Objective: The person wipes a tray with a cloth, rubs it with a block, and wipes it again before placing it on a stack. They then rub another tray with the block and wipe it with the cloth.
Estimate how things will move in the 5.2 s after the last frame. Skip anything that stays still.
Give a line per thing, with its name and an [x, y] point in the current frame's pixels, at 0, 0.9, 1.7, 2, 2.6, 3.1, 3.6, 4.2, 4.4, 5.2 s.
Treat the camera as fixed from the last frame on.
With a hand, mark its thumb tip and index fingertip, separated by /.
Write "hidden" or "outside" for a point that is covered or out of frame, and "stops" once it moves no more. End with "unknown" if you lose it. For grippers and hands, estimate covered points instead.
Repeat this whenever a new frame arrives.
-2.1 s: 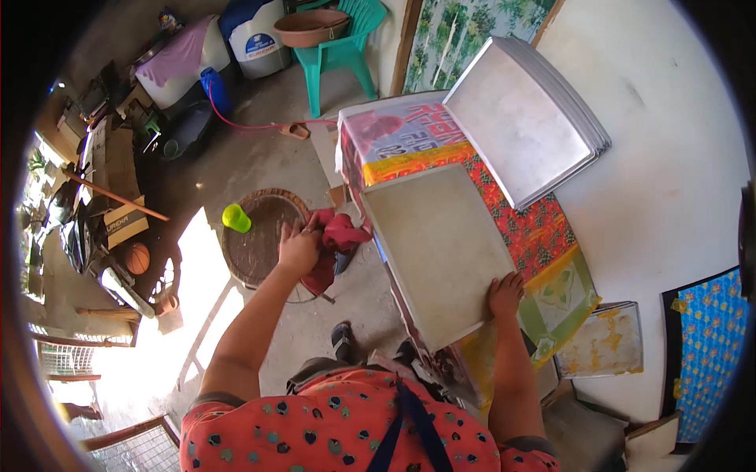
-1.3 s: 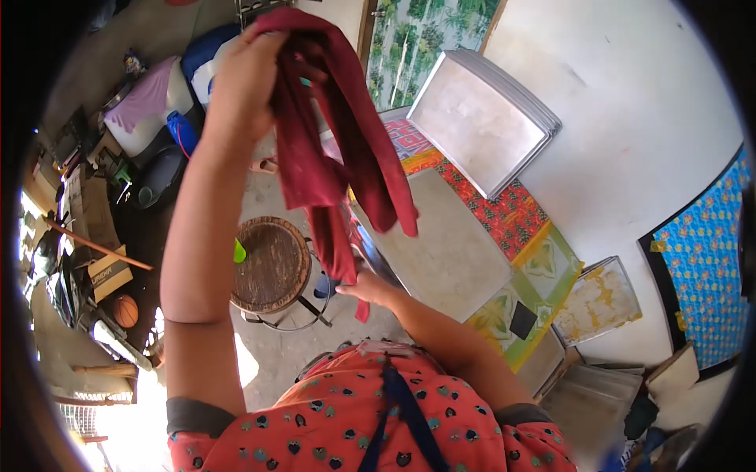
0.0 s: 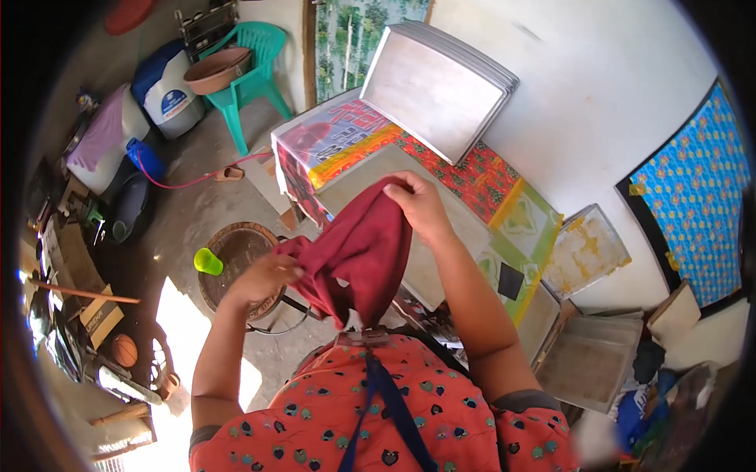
dark red cloth: [360, 254] [249, 220] [334, 210] [389, 229] [386, 241] [486, 224] [408, 170] [337, 192] [351, 220] [454, 210]
left hand: [297, 270]/[301, 264] [220, 148]/[231, 136] [278, 167]/[303, 156] [367, 194]/[393, 192] [386, 235]/[382, 231] [424, 301]/[442, 250] [403, 290]/[435, 256] [398, 287]/[426, 262] [399, 293]/[429, 266] [306, 339]/[330, 347]
right hand: [376, 197]/[377, 185] [339, 215]/[328, 214] [416, 259]/[419, 229] [432, 243]/[397, 229] [415, 270]/[443, 227] [479, 231]/[491, 216] [396, 181]/[404, 160] [331, 204]/[327, 188] [353, 230]/[343, 219] [443, 217]/[453, 198]

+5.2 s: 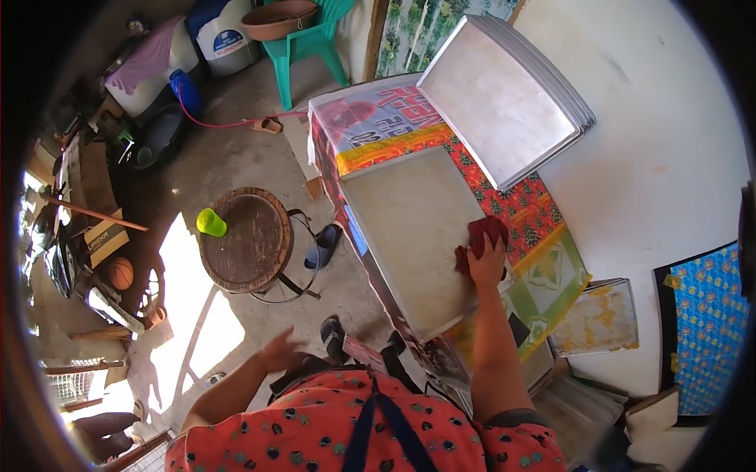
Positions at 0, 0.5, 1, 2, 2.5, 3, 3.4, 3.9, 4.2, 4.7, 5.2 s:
dark red cloth: [482, 244] [484, 241] [361, 325] [444, 249] [476, 251] [437, 153] [349, 198] [493, 246] [395, 314] [354, 328] [406, 320]
left hand: [289, 329]/[310, 343] [393, 209]/[398, 186] unknown
right hand: [468, 248]/[486, 231] [471, 247]/[489, 230] [374, 326]/[364, 311] [416, 267]/[435, 244] [466, 260]/[482, 241] [424, 160]/[437, 141] [344, 219]/[341, 195] [491, 247]/[505, 229] [404, 319]/[405, 293] [363, 335]/[357, 306] [409, 329]/[408, 304]

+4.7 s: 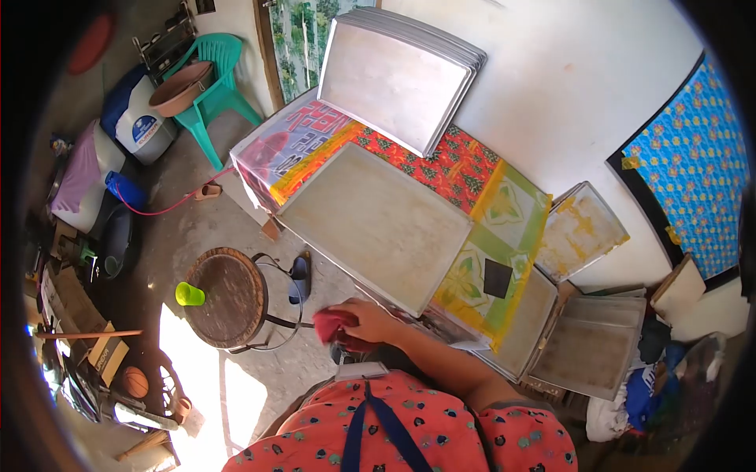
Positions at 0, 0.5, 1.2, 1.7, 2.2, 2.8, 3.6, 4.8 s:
dark red cloth: [338, 329] [382, 304] [529, 273] [467, 208] [160, 238] [206, 160] [181, 167] [283, 456]
metal baking tray: [373, 224] [373, 224] [375, 213] [264, 197] [209, 307] [212, 302] [237, 329] [211, 274]
left hand: [303, 386]/[319, 388] [347, 349]/[333, 318] [387, 276]/[413, 254] [132, 235]/[146, 214] [148, 434]/[138, 383] [164, 449]/[152, 401] [181, 470]/[165, 448] outside/[145, 439]
right hand: [348, 333]/[332, 309] [389, 311]/[378, 289] [541, 271]/[524, 252] [483, 210]/[469, 197] [158, 226]/[139, 159] [184, 158]/[192, 107] [172, 190]/[142, 110] [295, 453]/[267, 461]

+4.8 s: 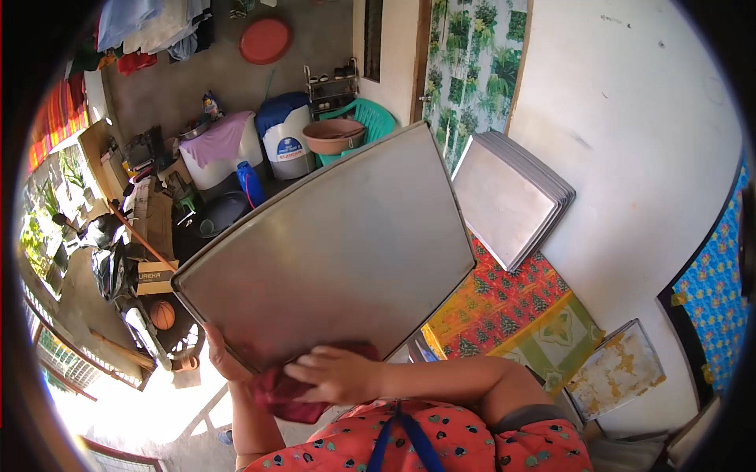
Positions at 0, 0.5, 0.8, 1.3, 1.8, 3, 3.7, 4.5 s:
dark red cloth: [301, 386] [415, 306] [445, 274] [472, 286] [490, 218] [429, 204] [391, 348] [506, 288]
metal baking tray: [337, 260] [338, 242] [356, 344] [373, 346] [337, 226] [356, 234] [356, 193] [426, 167]
left hand: [201, 326]/[217, 298] [181, 321]/[181, 286] [208, 309]/[216, 302] [277, 343]/[295, 321] [298, 269]/[308, 251] [311, 319]/[324, 285] [286, 242]/[296, 221] [306, 164]/[310, 160]
right hand: [310, 392]/[288, 379] [439, 249]/[423, 250] [456, 277]/[437, 281] [489, 311]/[475, 308] [488, 212]/[492, 194] [440, 181]/[453, 161] [402, 364]/[395, 339] [525, 249]/[526, 250]

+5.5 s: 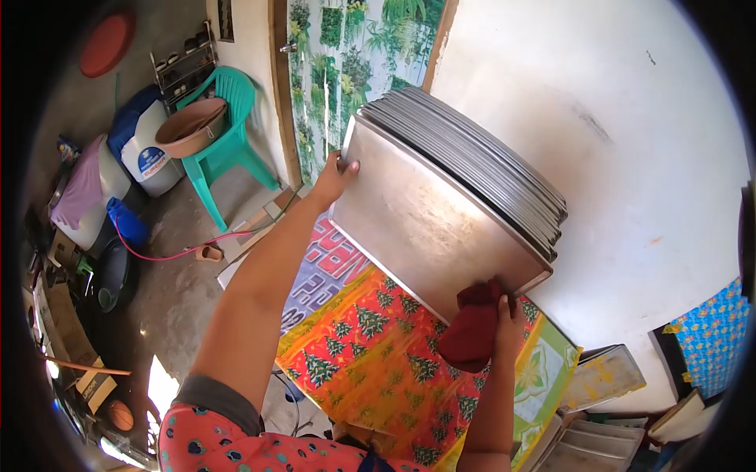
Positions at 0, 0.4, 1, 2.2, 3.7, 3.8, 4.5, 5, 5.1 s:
dark red cloth: [475, 327] [440, 341] [450, 347] [473, 440] [397, 429] outside [429, 342] [260, 420] [292, 345]
left hand: [359, 162]/[342, 154] [348, 178]/[336, 169] [346, 238]/[339, 222] outside outside outside outside outside outside
right hand: [504, 297]/[505, 293] [470, 315]/[477, 312] [479, 321]/[485, 317] outside/[504, 459] [415, 468]/[415, 464] outside [407, 369]/[440, 343] [255, 420]/[244, 399] [270, 353]/[273, 337]

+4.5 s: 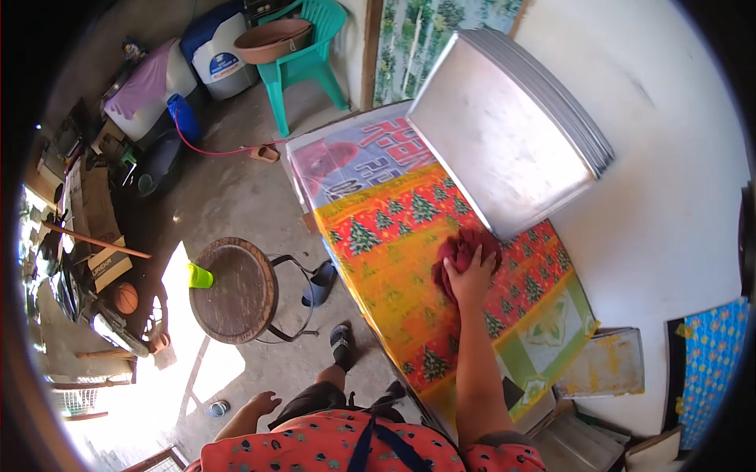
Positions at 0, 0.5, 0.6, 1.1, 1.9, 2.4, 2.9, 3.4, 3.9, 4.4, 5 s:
dark red cloth: [465, 260] [281, 289] [340, 224] [254, 262] [484, 322] [543, 305] stops
left hand: [282, 399]/[278, 394] [270, 394]/[274, 390] [262, 387]/[265, 384] [271, 389]/[273, 387] [334, 391]/[328, 368] [410, 431]/[428, 407] [319, 455]/[315, 439] [337, 465]/[350, 457] [280, 468]/[282, 464] [320, 457]/[314, 445] [297, 456]/[294, 448]
right hand: [446, 261]/[483, 245] [281, 267]/[278, 245] [325, 200]/[331, 190] [251, 246]/[245, 223] [507, 362]/[525, 335] [530, 408]/[536, 399] [479, 457]/[478, 463] [476, 453]/[466, 454] [478, 459]/[471, 457] [470, 469]/[474, 463] [485, 455]/[485, 456]

